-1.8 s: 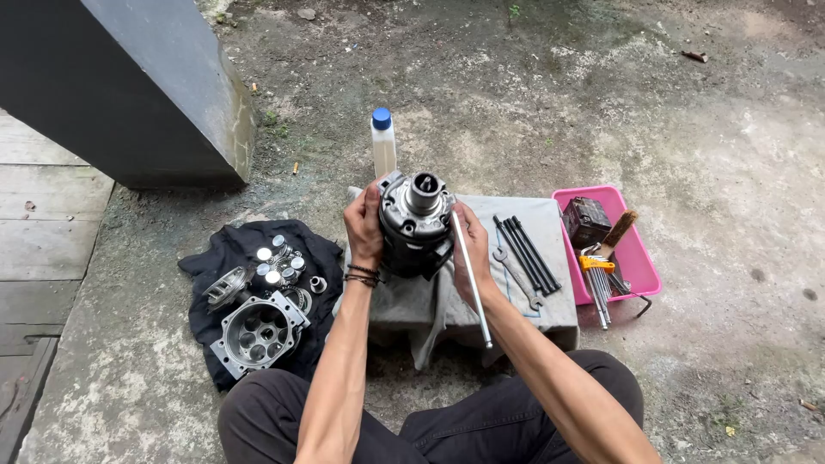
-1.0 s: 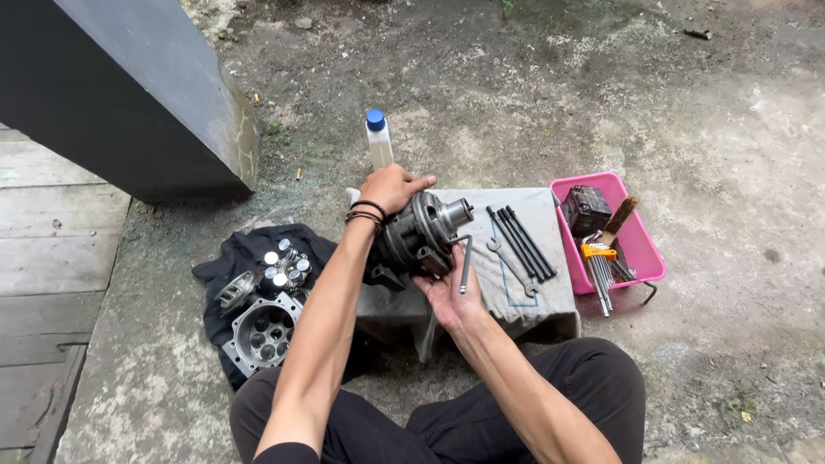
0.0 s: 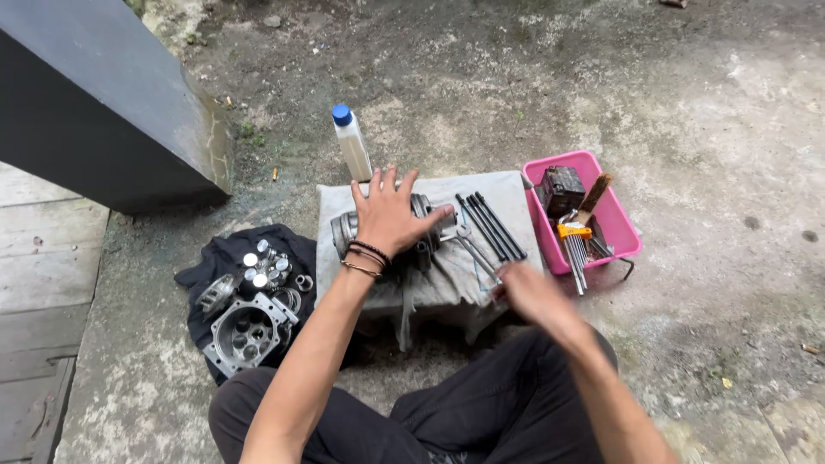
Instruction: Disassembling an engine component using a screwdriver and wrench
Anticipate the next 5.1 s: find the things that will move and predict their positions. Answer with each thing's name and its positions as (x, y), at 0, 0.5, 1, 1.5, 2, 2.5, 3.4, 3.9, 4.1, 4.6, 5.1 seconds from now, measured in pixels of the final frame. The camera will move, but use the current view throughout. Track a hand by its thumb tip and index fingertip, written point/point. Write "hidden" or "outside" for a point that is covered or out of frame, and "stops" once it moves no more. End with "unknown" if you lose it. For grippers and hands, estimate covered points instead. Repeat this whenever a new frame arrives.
metal compressor housing with shaft: (402, 235) (400, 217) (398, 222) (397, 227) (404, 223) (403, 230) (411, 241) (411, 230) (408, 231) stops
long silver L-shaped hex key: (477, 255) (465, 235) (465, 247) (462, 247) (467, 250) (467, 260) (470, 255) (471, 252) (471, 250) (472, 257) (473, 259)
left hand: (450, 205)/(416, 172) (456, 227)/(421, 185) (452, 238)/(418, 192) (447, 235)/(414, 195) (451, 218)/(426, 192) (421, 188)/(403, 192) (419, 188)/(404, 191) stops
right hand: (493, 271)/(487, 277) (467, 255)/(485, 258) (458, 271)/(480, 272) (460, 284)/(475, 279) (462, 289)/(475, 285) (446, 287)/(477, 291) (463, 261)/(491, 254) (465, 236)/(503, 215) (465, 248)/(501, 225) (463, 289)/(478, 280) (470, 282)/(481, 291)

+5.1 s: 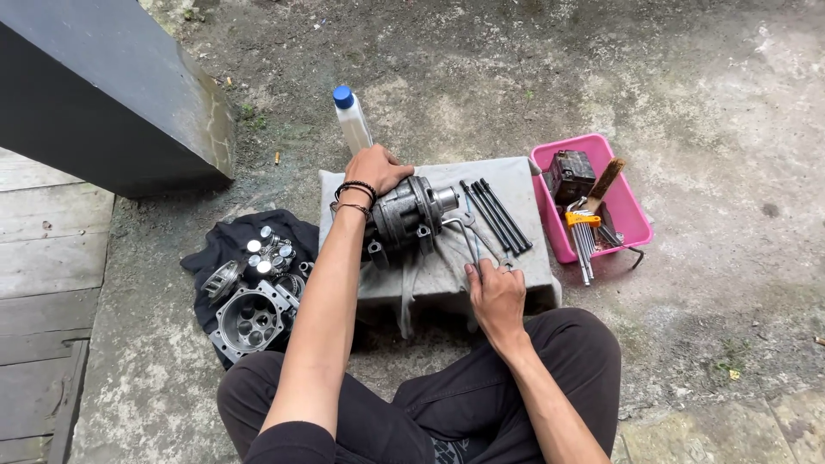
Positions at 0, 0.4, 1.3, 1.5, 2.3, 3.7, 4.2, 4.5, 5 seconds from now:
metal compressor housing with shaft: (401, 214) (401, 212) (402, 212) (399, 215) (374, 202) (378, 212) (384, 217) stops
long silver L-shaped hex key: (469, 244) (468, 242) (498, 184) (482, 162) (346, 81) (378, 137) (423, 234) (408, 254) (381, 274)
left hand: (414, 168)/(402, 170) (415, 168)/(401, 170) (411, 160)/(400, 169) (388, 152)/(368, 156) (343, 201)/(364, 200) (406, 244)/(350, 181) (385, 210)/(368, 160) (392, 210)/(405, 202) (393, 208)/(400, 209)
right hand: (465, 266)/(478, 276) (464, 265)/(477, 272) (475, 212)/(480, 226) (447, 184)/(465, 198) (378, 144)/(390, 141) (392, 167)/(419, 177) (448, 264)/(435, 269) (416, 277)/(408, 279) (384, 274)/(378, 273)

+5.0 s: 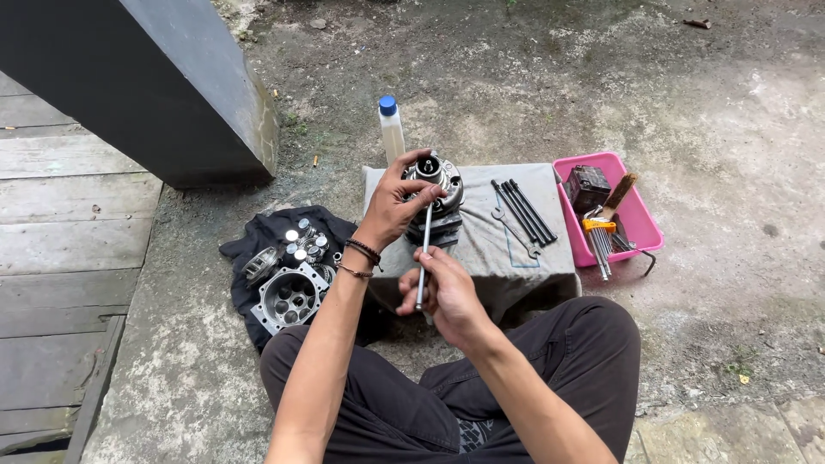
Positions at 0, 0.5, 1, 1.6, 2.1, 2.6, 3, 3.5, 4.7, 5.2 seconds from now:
long silver L-shaped hex key: (424, 253) (433, 241) (479, 188) (447, 152) (452, 152) (474, 217) (457, 237) (425, 246) (470, 165) (458, 169)
left hand: (442, 190)/(446, 192) (438, 186)/(443, 198) (436, 186)/(442, 193) (438, 190)/(438, 189) (425, 187)/(431, 186) (436, 191)/(443, 188) (440, 193)/(447, 189) (437, 195)/(446, 193) (442, 201)/(443, 195) (437, 196)/(439, 189)
right hand: (426, 253)/(420, 253) (434, 258)/(430, 258) (506, 187)/(505, 191) (467, 141)/(441, 119) (470, 135)/(469, 124) (496, 248)/(492, 243) (463, 275)/(455, 263) (415, 280)/(406, 289) (486, 154)/(492, 128) (467, 152)/(476, 151)

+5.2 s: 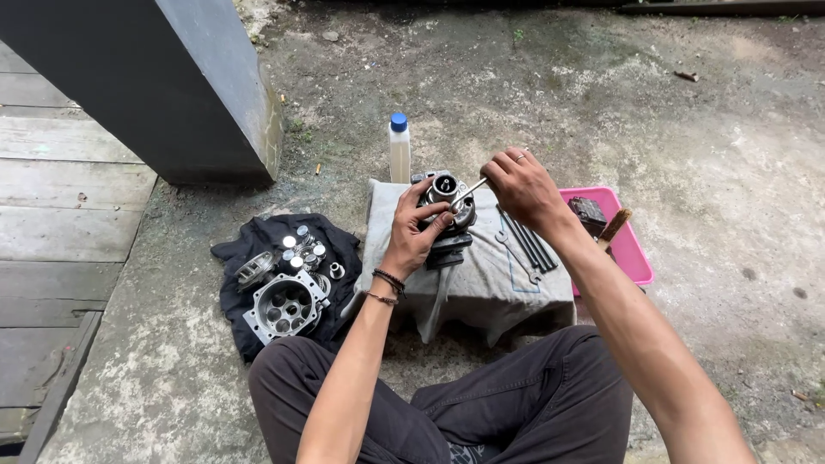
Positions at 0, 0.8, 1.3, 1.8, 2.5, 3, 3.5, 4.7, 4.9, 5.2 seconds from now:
long silver L-shaped hex key: (472, 189) (479, 240) (469, 253) (485, 205) (460, 181) (485, 229) (472, 245) (448, 267) (494, 234) (488, 195)
right hand: (483, 174)/(491, 173) (496, 266)/(476, 263) (473, 262)/(458, 257) (508, 206)/(511, 200) (471, 164)/(466, 153) (511, 253)/(501, 243) (487, 275)/(473, 270) (444, 268)/(440, 265) (520, 255)/(511, 252) (519, 197)/(510, 160)

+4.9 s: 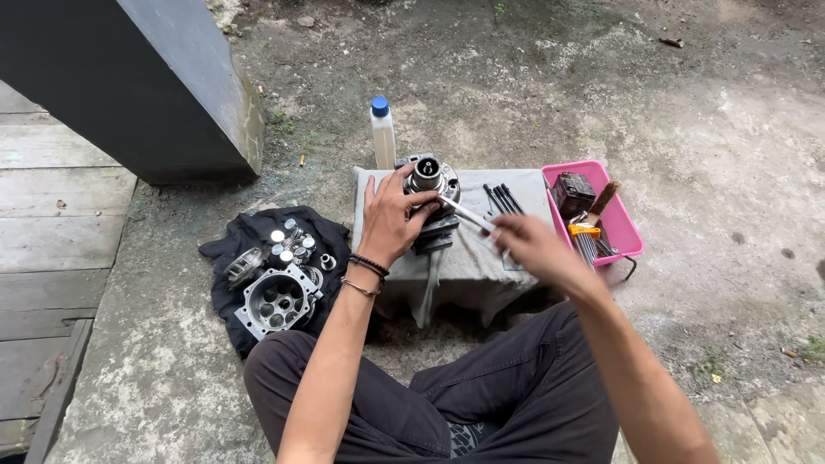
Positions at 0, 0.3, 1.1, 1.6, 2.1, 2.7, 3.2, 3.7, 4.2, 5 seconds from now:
long silver L-shaped hex key: (470, 217) (463, 177) (448, 163) (464, 223) (448, 250) (426, 258) (462, 174) (447, 154) (471, 197) (453, 251)
right hand: (497, 236)/(489, 234) (494, 178)/(483, 141) (459, 143)/(462, 135) (486, 250)/(479, 253) (447, 255)/(439, 258) (419, 266)/(421, 258) (500, 178)/(484, 140) (449, 148)/(448, 136) (491, 218)/(504, 220) (455, 254)/(445, 256)

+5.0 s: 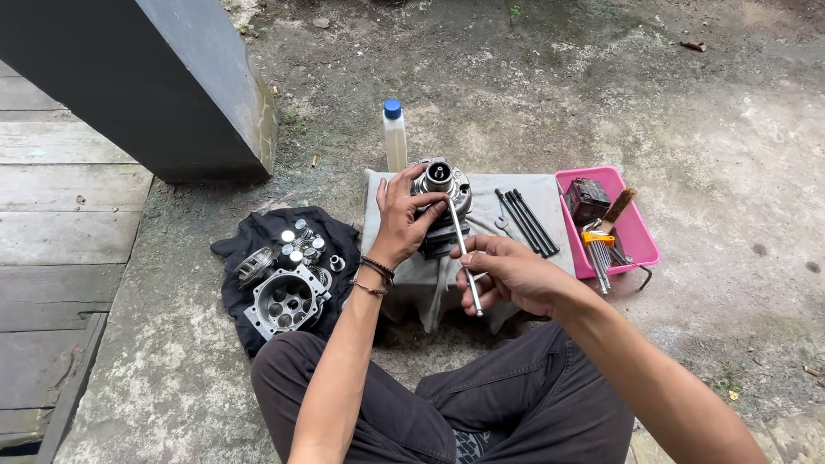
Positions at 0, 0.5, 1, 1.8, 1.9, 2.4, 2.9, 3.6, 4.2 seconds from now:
long silver L-shaped hex key: (464, 254) (448, 256) (422, 244) (470, 256) (488, 224) (473, 170) (477, 180) (455, 254) (431, 248)
right hand: (465, 257)/(455, 259) (450, 256)/(444, 254) (423, 239)/(418, 236) (474, 263)/(466, 256) (514, 241)/(507, 243) (483, 162)/(478, 147) (503, 172)/(505, 167) (450, 267)/(447, 265) (424, 253)/(426, 256)

